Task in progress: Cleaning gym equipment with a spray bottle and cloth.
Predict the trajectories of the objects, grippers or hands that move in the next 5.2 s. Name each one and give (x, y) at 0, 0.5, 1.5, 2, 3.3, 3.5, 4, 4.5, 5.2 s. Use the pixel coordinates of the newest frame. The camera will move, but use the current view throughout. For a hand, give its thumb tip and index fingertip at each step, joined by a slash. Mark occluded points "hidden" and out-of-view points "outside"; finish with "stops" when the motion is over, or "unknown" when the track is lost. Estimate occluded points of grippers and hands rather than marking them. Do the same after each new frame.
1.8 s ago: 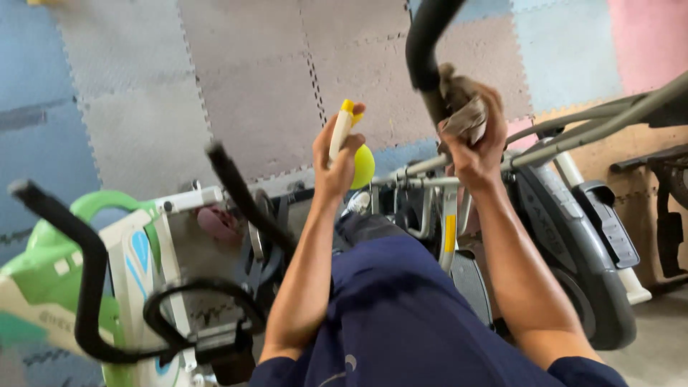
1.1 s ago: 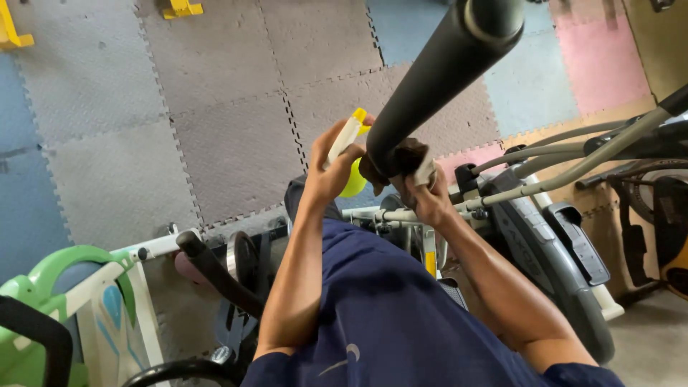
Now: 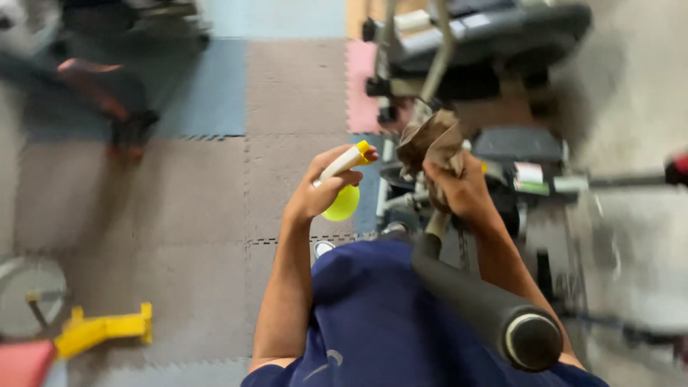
yellow-green spray bottle: (341, 186) (403, 157) (410, 115) (423, 93) (430, 88) (438, 83) (432, 88) (443, 87) (433, 128)
dirty grey-brown cloth: (432, 145) (472, 159) (466, 221) (406, 194) (423, 175) (426, 174) (423, 177) (414, 182) (417, 218)
cream elliptical trainer: (451, 183) (451, 183) (451, 183) (451, 183) (459, 155) (458, 155) (465, 147) (462, 157) (452, 190)
left hand: (351, 182)/(372, 156) (423, 153)/(439, 135) (432, 111)/(444, 114) (444, 93)/(452, 96) (438, 94)/(462, 84) (447, 90)/(475, 76) (447, 88)/(470, 65) (454, 87)/(471, 66) (437, 135)/(462, 109)
right hand: (425, 169)/(427, 164) (466, 171)/(470, 160) (454, 223)/(454, 225) (417, 196)/(417, 197) (433, 180)/(428, 179) (437, 181)/(434, 177) (436, 186)/(432, 179) (425, 188)/(418, 186) (426, 219)/(422, 217)

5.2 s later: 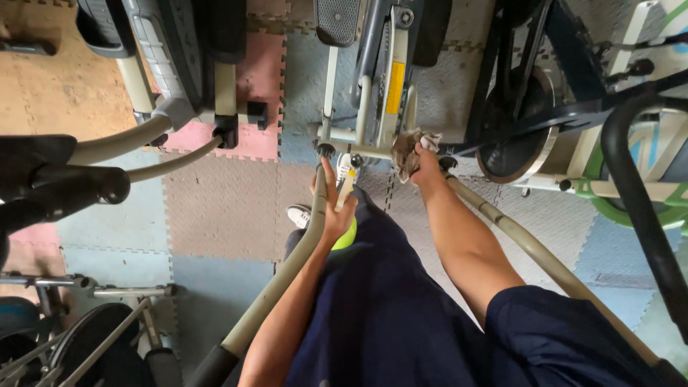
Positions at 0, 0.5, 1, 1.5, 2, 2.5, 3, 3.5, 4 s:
yellow-green spray bottle: (344, 210) (346, 226) (372, 283) (392, 256) (391, 209) (390, 191) (392, 188) (389, 182) (389, 175)
dirty grey-brown cloth: (411, 152) (411, 157) (423, 225) (431, 224) (414, 176) (404, 177) (404, 174) (406, 170) (401, 170)
cream elliptical trainer: (385, 99) (382, 99) (391, 150) stops
left hand: (350, 199)/(320, 161) (349, 214)/(331, 185) (378, 278)/(374, 266) (404, 255)/(396, 243) (401, 206)/(391, 194) (400, 192)/(390, 181) (400, 187)/(389, 179) (393, 182)/(386, 172) (395, 178)/(384, 167)
right hand: (415, 141)/(410, 143) (417, 150)/(408, 148) (435, 220)/(426, 214) (434, 224)/(431, 217) (413, 181)/(414, 178) (398, 183)/(404, 172) (401, 179)/(402, 173) (403, 176)/(405, 169) (398, 173)/(401, 166)

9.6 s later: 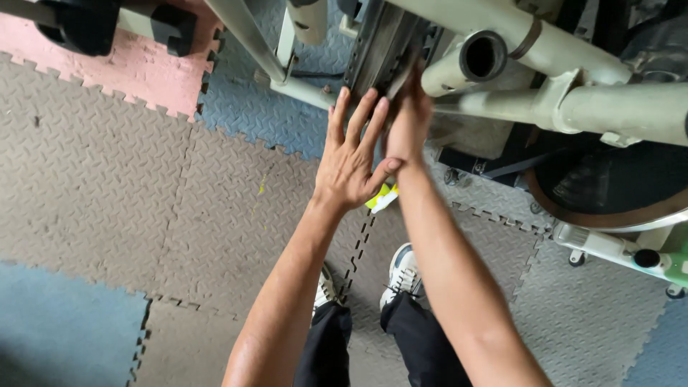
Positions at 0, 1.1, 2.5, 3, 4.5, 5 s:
elliptical's dark flywheel: (382, 52) (377, 49) (372, 43) (375, 28) (382, 50) (378, 47)
left hand: (402, 163)/(380, 102) (397, 141)/(384, 95) (397, 147)/(374, 93) (429, 94)/(413, 30) (392, 144)/(380, 90) (393, 143)/(379, 86)
right hand: (408, 81)/(406, 55) (409, 98)/(387, 75) (431, 53)/(395, 41) (435, 46)/(412, 34) (423, 51)/(420, 33) (390, 97)/(374, 79)

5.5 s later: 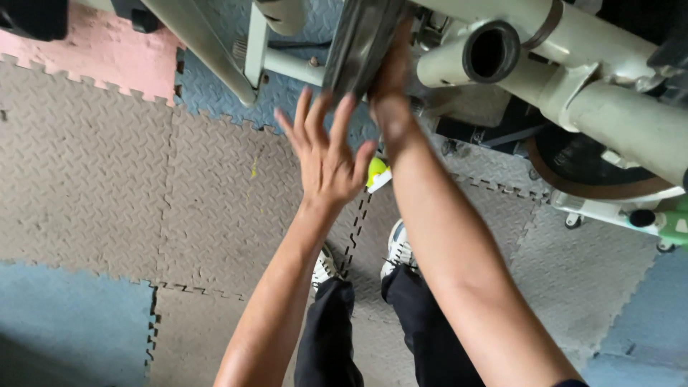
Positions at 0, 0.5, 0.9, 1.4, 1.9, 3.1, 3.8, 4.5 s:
yellow-green spray bottle: (377, 174) (377, 174) (377, 174) (377, 174) (377, 174) outside hidden hidden
dirty grey-brown cloth: hidden hidden hidden hidden (379, 201) outside hidden hidden
elliptical's dark flywheel: (363, 45) (369, 38) (361, 43) (352, 65) (343, 7) stops
left hand: (378, 141)/(348, 92) (398, 99)/(376, 25) (386, 103)/(371, 34) (377, 121)/(363, 61) (372, 196)/(346, 159) outside unknown
right hand: (383, 31)/(377, 3) (395, 80)/(386, 57) (418, 55)/(398, 32) (368, 80)/(363, 78) (368, 181)/(373, 169) outside unknown

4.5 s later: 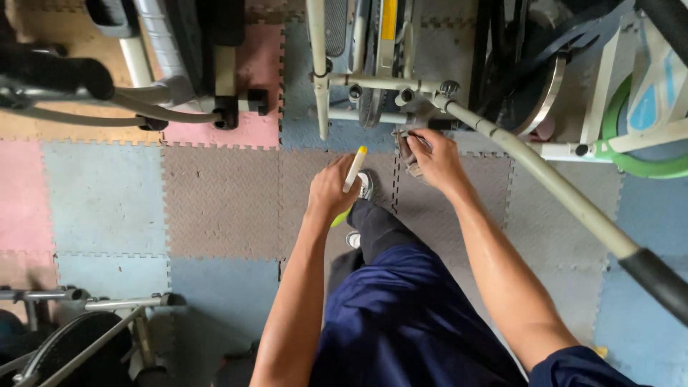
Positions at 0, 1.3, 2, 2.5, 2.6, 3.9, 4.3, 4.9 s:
yellow-green spray bottle: (348, 185) (320, 131) (314, 128) (325, 131) (328, 131) (323, 134) (309, 132) (285, 132)
dirty grey-brown cloth: (411, 151) (357, 72) (340, 73) (354, 102) (365, 108) (341, 106) (351, 84) (340, 84)
left hand: (359, 179)/(355, 162) (326, 142)/(328, 122) (324, 138)/(322, 120) (333, 142)/(332, 123) (336, 142)/(335, 123) (333, 141)/(327, 123) (322, 140)/(315, 120) (303, 137)/(298, 121)
right hand: (410, 140)/(411, 132) (375, 91)/(363, 77) (345, 91)/(338, 83) (356, 111)/(354, 102) (364, 117)/(365, 108) (347, 103)/(361, 99) (352, 90)/(359, 80) (337, 79)/(336, 69)

